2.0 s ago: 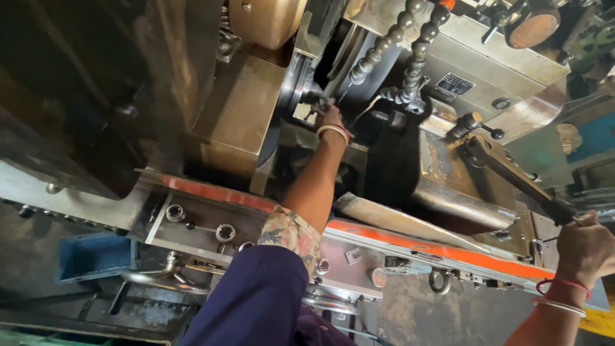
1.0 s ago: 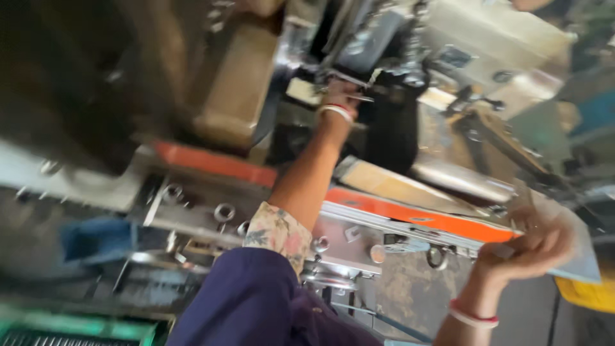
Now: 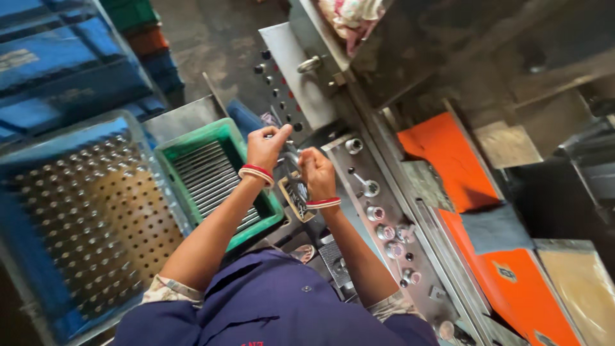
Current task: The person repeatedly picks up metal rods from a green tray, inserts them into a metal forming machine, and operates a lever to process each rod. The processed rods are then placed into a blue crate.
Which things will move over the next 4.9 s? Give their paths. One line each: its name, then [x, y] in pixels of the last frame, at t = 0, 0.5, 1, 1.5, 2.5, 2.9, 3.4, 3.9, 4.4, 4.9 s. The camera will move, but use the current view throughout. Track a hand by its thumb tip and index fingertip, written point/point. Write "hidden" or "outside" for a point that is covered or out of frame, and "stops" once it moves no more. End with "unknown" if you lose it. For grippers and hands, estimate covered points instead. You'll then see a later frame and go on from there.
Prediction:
steel rod: [276, 137] [231, 140] [180, 138] [73, 185] hidden hidden hidden hidden hidden hidden
steel rod: hidden hidden hidden hidden [191, 172] [179, 185] [229, 221] [235, 230] [225, 242] [212, 219]
small metal clamp collar: [289, 145] [248, 142] [198, 139] [92, 187] [104, 162] [160, 178] [221, 190] [222, 213] [211, 229] [209, 194]
small metal hex key: [297, 152] [255, 145] [216, 143] [176, 140] [179, 160] [196, 189] [236, 227] [237, 241] [243, 252] hidden
left hand: [288, 126]/[284, 141] [243, 123]/[240, 137] [192, 127]/[196, 144] [74, 166]/[85, 173] [112, 158]/[110, 166] [146, 157]/[159, 171] [219, 171]/[226, 170] [238, 207]/[239, 221] [235, 223]/[231, 238] [207, 179]/[210, 189]
right hand: [305, 154]/[299, 163] [263, 140]/[260, 160] [210, 155]/[215, 156] [183, 151]/[182, 148] [179, 180]/[182, 168] [194, 197]/[207, 200] [229, 239]/[242, 233] [245, 250]/[244, 243] [241, 261]/[248, 281] [312, 276]/[309, 294]

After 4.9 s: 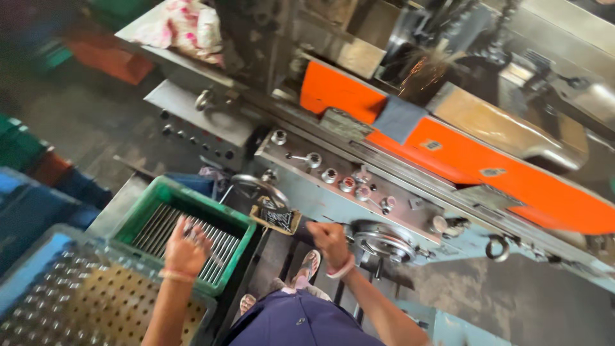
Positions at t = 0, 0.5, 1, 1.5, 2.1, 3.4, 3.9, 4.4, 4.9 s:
long dark machine lever: [567, 125] [567, 125] [589, 111] [583, 121] [583, 123] [583, 124] stops
steel rod: [207, 250] [256, 154] [415, 59] [405, 104] [417, 94] [425, 100] [433, 93] stops
small metal clamp collar: [190, 231] [250, 134] hidden hidden hidden hidden hidden hidden hidden
left hand: [181, 219]/[188, 225] [251, 117]/[253, 119] [432, 14]/[430, 16] [426, 69]/[426, 71] [428, 88]/[424, 91] [444, 60]/[443, 66] [439, 47]/[439, 55] stops
right hand: [312, 227]/[321, 244] [441, 232]/[443, 229] outside outside outside outside outside stops

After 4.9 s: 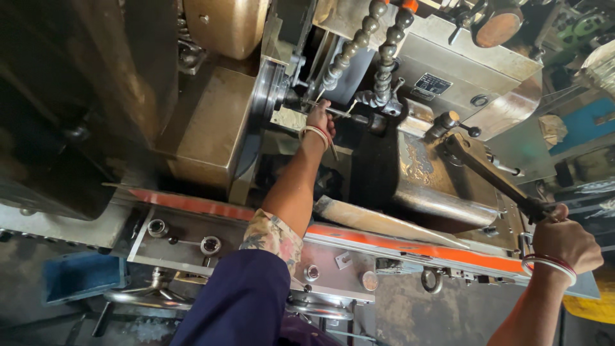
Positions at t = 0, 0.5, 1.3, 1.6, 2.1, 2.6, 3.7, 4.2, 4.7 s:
long dark machine lever: [498, 179] [497, 180] [494, 171] [498, 173] [487, 178] [481, 182] hidden hidden hidden
steel rod: [338, 112] [339, 112] [329, 140] [323, 118] [326, 113] [334, 132] outside outside outside
steel rod: [332, 147] [327, 144] [321, 119] [318, 110] [331, 108] [336, 112] hidden hidden hidden
small metal clamp collar: [307, 102] [305, 100] [300, 119] [287, 107] [289, 112] [297, 125] outside outside outside
left hand: [327, 95]/[329, 104] [312, 91]/[320, 104] [315, 118]/[323, 113] [308, 94]/[309, 97] [302, 93]/[307, 91] [329, 105]/[332, 93] outside outside outside
right hand: [563, 207]/[561, 238] [563, 208]/[561, 237] [569, 203]/[561, 227] [568, 202]/[565, 229] [549, 216]/[551, 245] [421, 267]/[425, 258] outside outside outside

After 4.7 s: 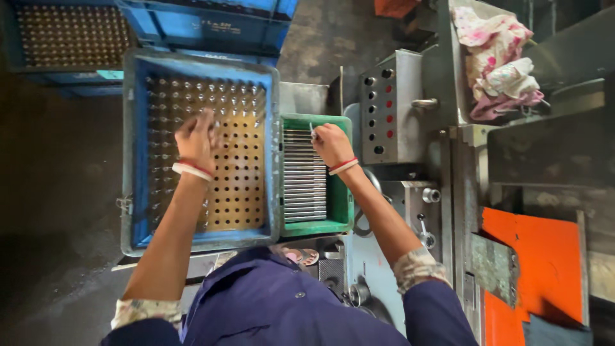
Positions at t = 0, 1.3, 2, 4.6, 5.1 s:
steel rod: hidden [300, 175] [336, 225] [299, 218] [390, 238]
small metal clamp collar: [215, 126] [278, 157] [336, 202] [311, 198] [416, 223]
small metal hex key: [311, 130] hidden [342, 247] hidden hidden
left hand: [211, 112]/[213, 122] [280, 138]/[279, 160] [353, 206]/[349, 202] [320, 191]/[324, 188] [431, 224]/[432, 227]
right hand: [310, 139]/[313, 135] [317, 194]/[317, 200] [336, 253]/[340, 252] unknown

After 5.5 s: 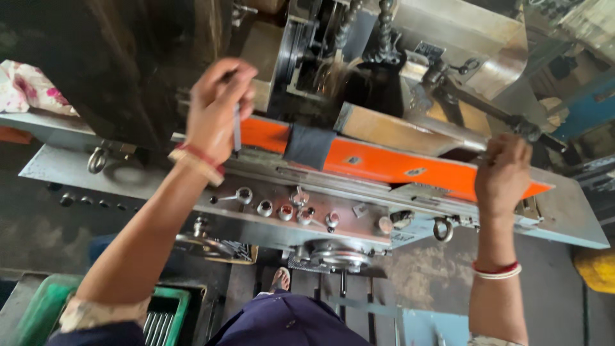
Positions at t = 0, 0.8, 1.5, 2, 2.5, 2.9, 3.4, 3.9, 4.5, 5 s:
steel rod: hidden hidden hidden [351, 64] [354, 68] [353, 68] [349, 66] [351, 65] [343, 78] [354, 74]
steel rod: [237, 125] [333, 119] [343, 107] [351, 99] [349, 97] [348, 100] [345, 102] [350, 92] [353, 94] [361, 84]
small metal clamp collar: hidden [324, 47] [324, 47] [324, 47] [324, 47] [324, 47] [327, 46] [326, 42] [327, 48] [337, 43]
left hand: [247, 76]/[250, 76] [340, 95]/[338, 97] [352, 71]/[351, 72] [347, 55]/[348, 60] [341, 49]/[344, 57] [341, 53]/[343, 64] [329, 51]/[332, 62] [328, 47]/[336, 59] [325, 56]/[331, 59] [347, 52]/[354, 51]
right hand: [492, 152]/[494, 148] [538, 114]/[546, 143] [542, 119]/[550, 147] [544, 118]/[549, 148] [546, 121]/[550, 150] [548, 125]/[551, 150] [548, 127]/[552, 150] [549, 121]/[552, 148] [537, 127]/[537, 156] [552, 115]/[555, 142]

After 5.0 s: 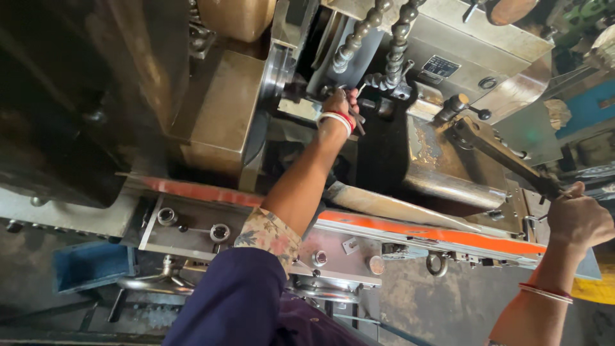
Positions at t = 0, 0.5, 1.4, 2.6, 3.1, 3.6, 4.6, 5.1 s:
steel rod: [351, 111] [337, 106] [339, 99] [116, 208] outside outside outside hidden
steel rod: [358, 124] [337, 99] [343, 94] hidden hidden hidden hidden hidden
small metal clamp collar: [330, 93] [310, 98] [307, 98] [64, 239] outside outside outside hidden
small metal hex key: hidden hidden hidden hidden [41, 343] outside hidden hidden
left hand: [344, 83]/[353, 84] [319, 81]/[323, 84] [314, 81]/[314, 79] [136, 212]/[116, 198] outside outside outside outside
right hand: [581, 185]/[577, 213] [581, 182]/[574, 213] [562, 194]/[558, 215] [177, 250]/[177, 223] [53, 332]/[62, 345] outside outside outside

